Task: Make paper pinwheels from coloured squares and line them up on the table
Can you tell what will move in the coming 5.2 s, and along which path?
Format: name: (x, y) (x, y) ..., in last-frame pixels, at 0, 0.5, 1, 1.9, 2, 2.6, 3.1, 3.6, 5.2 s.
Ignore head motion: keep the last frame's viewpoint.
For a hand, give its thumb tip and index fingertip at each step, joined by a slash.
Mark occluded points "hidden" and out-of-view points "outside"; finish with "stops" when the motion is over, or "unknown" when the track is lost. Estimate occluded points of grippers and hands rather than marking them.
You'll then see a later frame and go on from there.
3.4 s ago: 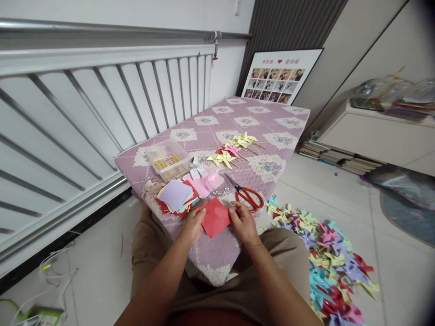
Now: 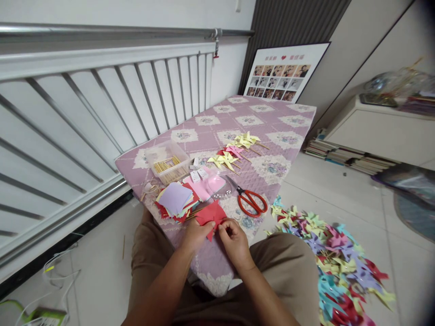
red paper square (pinwheel): (212, 217) (212, 218) (212, 216) (216, 230) (216, 230) (217, 222) (214, 222) (207, 220) (210, 223)
right hand: (220, 225)/(222, 232) (220, 225)/(221, 233) (230, 223)/(231, 221) (212, 233)/(209, 228) (212, 233)/(209, 228) (217, 222)/(216, 221) (214, 224)/(212, 220) (222, 223)/(221, 219) (218, 231)/(220, 240)

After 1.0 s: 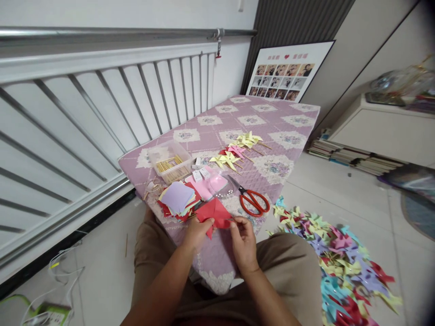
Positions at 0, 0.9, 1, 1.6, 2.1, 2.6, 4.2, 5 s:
red paper square (pinwheel): (214, 216) (218, 229) (218, 229) (219, 221) (216, 221) (210, 218) (212, 222) (213, 222)
right hand: (232, 222)/(233, 220) (215, 232)/(212, 227) (214, 232)/(212, 227) (220, 221)/(218, 220) (216, 223)/(215, 219) (225, 222)/(224, 218) (220, 230)/(222, 239) (220, 229)/(223, 238)

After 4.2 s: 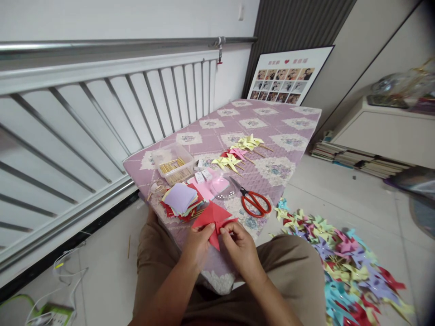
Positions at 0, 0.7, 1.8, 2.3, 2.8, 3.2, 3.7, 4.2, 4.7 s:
red paper square (pinwheel): (214, 221) (215, 222) (211, 226) (213, 236) (216, 235) stops
left hand: (217, 224)/(214, 218) (216, 224)/(216, 221) (209, 228)/(211, 228) (211, 238)/(218, 235) (213, 237)/(214, 243) (215, 237)/(213, 242) (216, 237)/(215, 241) (216, 238)/(220, 239) (215, 237)/(217, 238)
right hand: (222, 229)/(224, 238) (222, 227)/(225, 237) (237, 235)/(229, 230) (231, 245)/(225, 245) (224, 237)/(227, 244) (223, 235)/(227, 242) (221, 233)/(227, 207) (221, 235)/(224, 209) (222, 234)/(223, 210)

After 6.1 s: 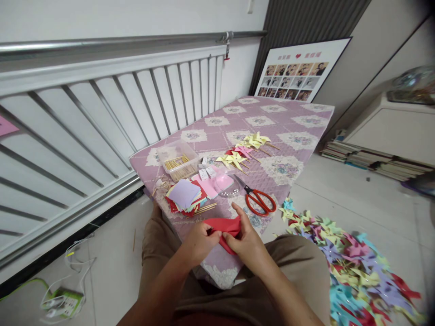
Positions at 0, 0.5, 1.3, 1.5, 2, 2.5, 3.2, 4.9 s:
red paper square (pinwheel): (222, 230) (228, 221) (223, 221) (223, 221) (217, 221) (215, 227) (220, 233) (220, 230)
left hand: (219, 232)/(223, 237) (213, 237)/(213, 241) (223, 224)/(218, 226) (222, 223)/(218, 225) (216, 220)/(213, 221) unknown
right hand: (225, 232)/(232, 204) (229, 219)/(240, 203) (225, 221)/(236, 210) (225, 221)/(235, 211) (230, 223)/(234, 212) (235, 236)/(228, 224) (226, 234)/(230, 242) (224, 228)/(228, 206)

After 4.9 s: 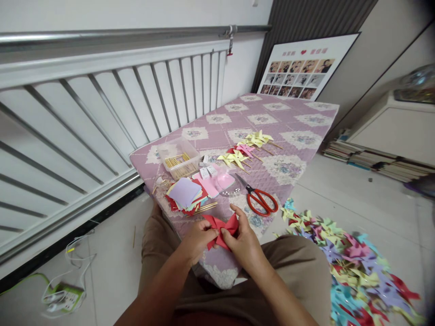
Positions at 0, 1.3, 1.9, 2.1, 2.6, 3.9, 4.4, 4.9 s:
red paper square (pinwheel): (221, 230) (221, 216) stops
left hand: (220, 233)/(221, 231) (217, 217)/(218, 218) stops
right hand: (226, 228)/(230, 206) (242, 178)/(242, 167) (226, 192)/(229, 190) (226, 192)/(228, 190) (227, 193)/(228, 191) (224, 190)/(226, 188) (226, 191)/(229, 189) (226, 193)/(227, 190)

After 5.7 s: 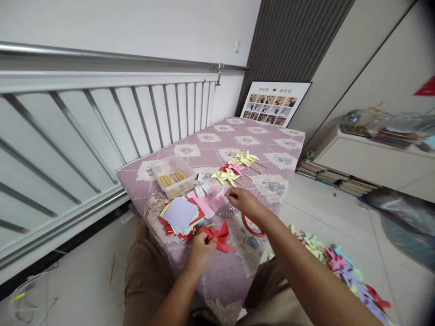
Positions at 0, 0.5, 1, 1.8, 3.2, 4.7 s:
right hand: (230, 198)/(226, 201) (235, 233)/(230, 235) (240, 228)/(236, 229) (235, 232)/(233, 232) (234, 233)/(232, 237) (219, 238)/(218, 244)

